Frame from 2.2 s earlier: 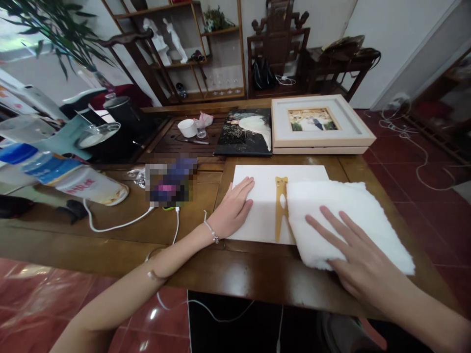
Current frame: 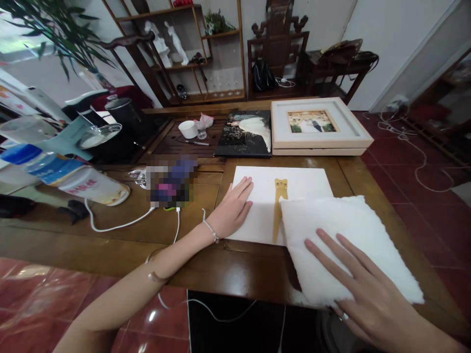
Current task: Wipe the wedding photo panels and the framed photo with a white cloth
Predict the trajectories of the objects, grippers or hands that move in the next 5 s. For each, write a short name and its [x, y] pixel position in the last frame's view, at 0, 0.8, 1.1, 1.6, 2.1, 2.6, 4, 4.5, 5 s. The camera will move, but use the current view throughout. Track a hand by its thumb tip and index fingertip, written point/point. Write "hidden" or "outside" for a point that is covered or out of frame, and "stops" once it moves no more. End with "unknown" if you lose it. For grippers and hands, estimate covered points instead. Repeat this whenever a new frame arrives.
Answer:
white fluffy cloth: [343, 248] [324, 177] [328, 238] [314, 183] [310, 189] [305, 199] [285, 196] [302, 200] [259, 169]
right hand: [335, 291]/[350, 313] [310, 201]/[300, 198] [315, 265]/[320, 276] [300, 210]/[290, 206] [295, 222]/[287, 215] [294, 236]/[283, 227] [274, 235]/[263, 227] [294, 233]/[283, 228] [252, 179]/[249, 186]

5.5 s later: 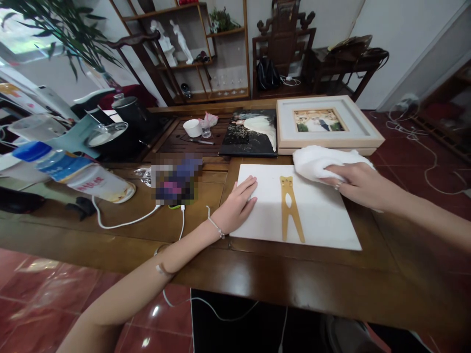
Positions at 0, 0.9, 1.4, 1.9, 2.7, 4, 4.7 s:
white fluffy cloth: [331, 166] [332, 167] [355, 239] [336, 174] [348, 219] [330, 182] [309, 234]
right hand: [327, 177]/[322, 183] [331, 183]/[322, 183] [346, 280]/[358, 294] [332, 196]/[322, 196] [343, 257]/[338, 259] [312, 197]/[303, 196] [298, 274]/[298, 275]

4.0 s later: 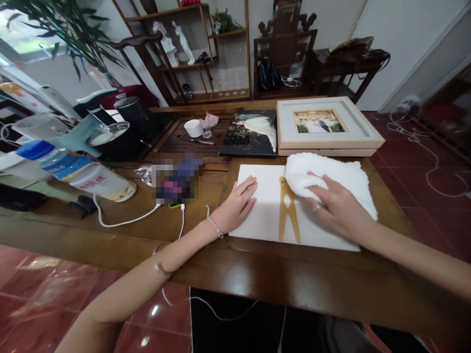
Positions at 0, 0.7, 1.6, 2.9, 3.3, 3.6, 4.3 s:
white fluffy cloth: [329, 182] [308, 234] [316, 240] [315, 196] [267, 170] [296, 167] [358, 225]
right hand: [311, 197]/[302, 196] [296, 274]/[295, 274] [300, 283]/[294, 280] [311, 221]/[299, 225] [260, 180]/[258, 186] [284, 179]/[281, 185] [346, 263]/[352, 273]

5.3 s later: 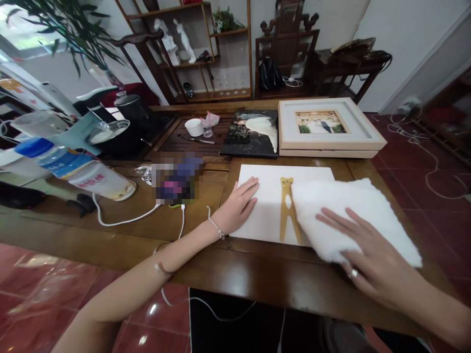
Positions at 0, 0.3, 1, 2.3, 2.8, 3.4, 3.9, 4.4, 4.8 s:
white fluffy cloth: [352, 220] [349, 220] [333, 212] [312, 250] [310, 182] [291, 237] [305, 183] [274, 170] [336, 168]
left hand: [256, 199]/[264, 186] [256, 199]/[263, 185] [256, 199]/[264, 185] [255, 199]/[264, 185] [255, 199]/[263, 185] [251, 188]/[257, 175] [257, 201]/[263, 184] stops
right hand: [342, 255]/[345, 263] [341, 253]/[335, 258] [320, 242]/[310, 242] [285, 288]/[286, 283] [297, 206]/[289, 202] [277, 282]/[269, 272] [293, 201]/[286, 202] [266, 185]/[266, 190] [336, 183]/[337, 192]

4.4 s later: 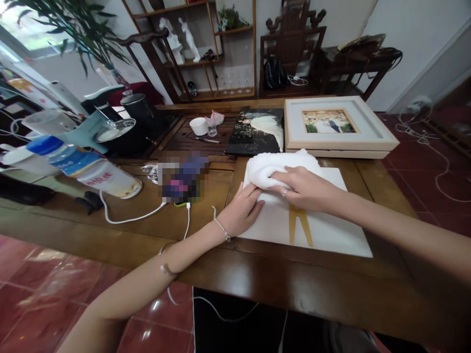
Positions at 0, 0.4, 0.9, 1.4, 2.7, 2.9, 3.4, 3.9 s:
white fluffy cloth: [283, 171] [347, 169] [362, 236] [342, 171] [326, 209] [320, 253] [314, 177] [317, 193]
right hand: [274, 186]/[274, 191] [347, 185]/[347, 194] [346, 275]/[348, 277] [339, 191]/[330, 192] [314, 244]/[308, 245] [312, 296]/[322, 309] [303, 195]/[296, 196] [303, 218]/[295, 216]

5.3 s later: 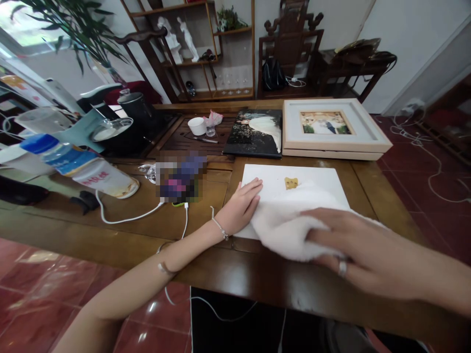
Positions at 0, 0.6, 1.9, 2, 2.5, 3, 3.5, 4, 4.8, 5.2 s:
white fluffy cloth: [309, 222] [268, 175] [389, 159] [360, 182] [363, 223] [334, 169] [360, 226] [341, 183] [353, 218] [329, 185]
right hand: [315, 250]/[307, 256] [280, 190]/[254, 191] [388, 203]/[354, 187] [357, 200]/[328, 194] [383, 252]/[346, 250] [356, 183]/[326, 188] [363, 265]/[351, 276] [329, 208]/[321, 207] [350, 253]/[343, 258] [309, 204]/[299, 202]

